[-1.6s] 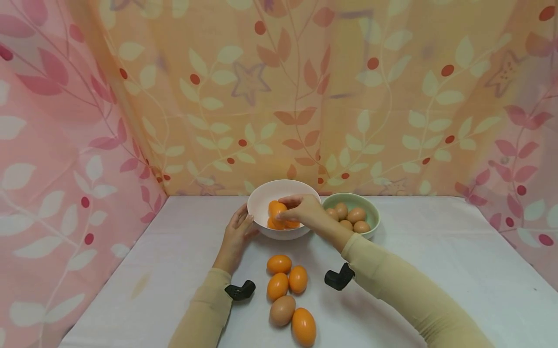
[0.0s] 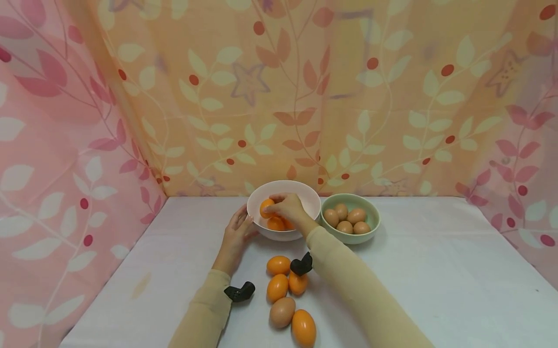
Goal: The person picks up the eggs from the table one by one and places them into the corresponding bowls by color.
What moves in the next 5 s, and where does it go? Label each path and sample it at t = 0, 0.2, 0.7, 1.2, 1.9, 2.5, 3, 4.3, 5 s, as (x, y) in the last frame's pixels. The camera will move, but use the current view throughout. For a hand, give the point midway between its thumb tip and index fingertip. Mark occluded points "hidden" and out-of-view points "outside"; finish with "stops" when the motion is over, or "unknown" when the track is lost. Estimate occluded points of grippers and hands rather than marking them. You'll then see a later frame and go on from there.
orange egg: (268, 208) (268, 209) (267, 215) (268, 218) stops
orange egg: (297, 282) (297, 282) (297, 282) (297, 282) (297, 282) (297, 282) (297, 282) (297, 282) (309, 286)
right hand: (265, 204) (264, 205) (264, 211) (263, 215) (264, 217) (272, 211) (293, 234) (308, 273) (306, 280)

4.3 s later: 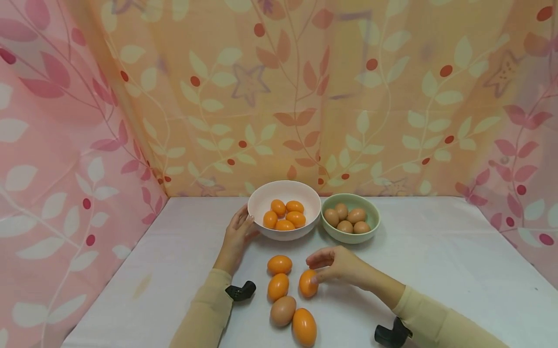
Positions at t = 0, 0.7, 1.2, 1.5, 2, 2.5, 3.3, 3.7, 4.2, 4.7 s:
orange egg: (308, 283) (308, 283) (306, 284) (306, 284) (298, 260) (290, 234) (284, 211) stops
right hand: (309, 272) (306, 279) (303, 283) (303, 284) (293, 259) (285, 231) (280, 208) stops

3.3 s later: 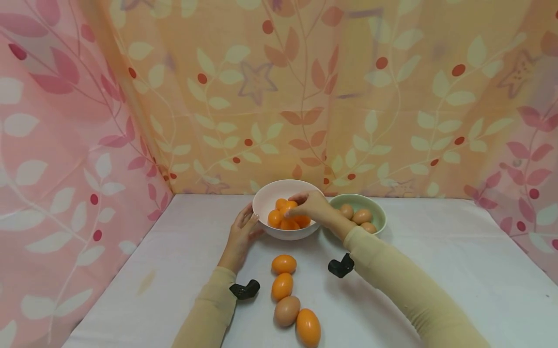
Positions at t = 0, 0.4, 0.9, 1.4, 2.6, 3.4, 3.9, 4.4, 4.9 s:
right hand: (285, 208) (285, 204) (284, 206) (284, 207) (284, 210) (292, 223) (295, 241) (294, 253) (290, 259)

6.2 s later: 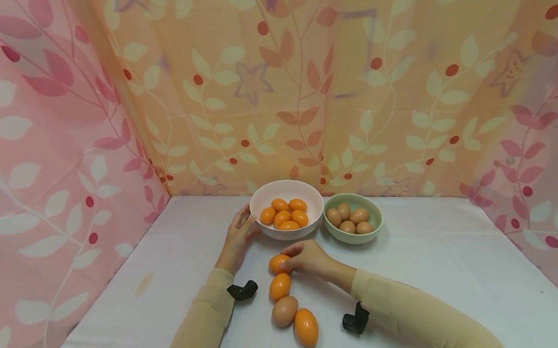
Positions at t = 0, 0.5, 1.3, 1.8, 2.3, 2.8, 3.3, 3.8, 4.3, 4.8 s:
orange egg: (281, 265) (280, 260) (284, 248) (291, 239) (297, 237) (292, 223) (287, 213) stops
right hand: (279, 262) (279, 257) (284, 245) (292, 238) (298, 233) (291, 220) (285, 210) stops

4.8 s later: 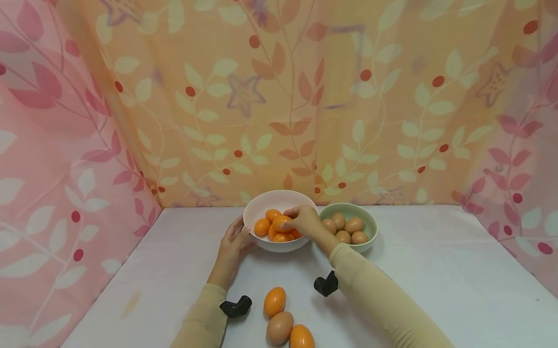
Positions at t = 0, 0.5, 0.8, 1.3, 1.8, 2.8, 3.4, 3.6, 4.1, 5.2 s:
right hand: (279, 221) (280, 221) (281, 218) (286, 213) (288, 229) (282, 271) (278, 289) (276, 291) (271, 297) (269, 290)

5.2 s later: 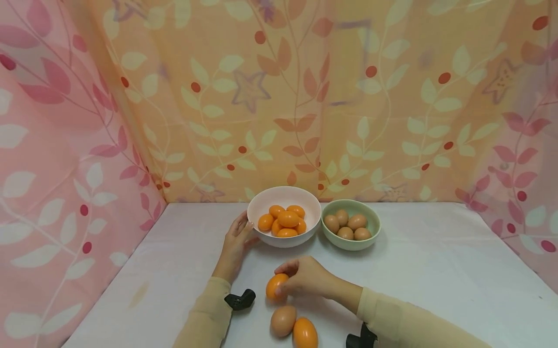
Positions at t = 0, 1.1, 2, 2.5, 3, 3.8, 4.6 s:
orange egg: (277, 287) (287, 215) (277, 203) (278, 207) stops
right hand: (273, 285) (282, 208) (275, 198) (275, 203) (274, 208) (277, 201) (288, 244)

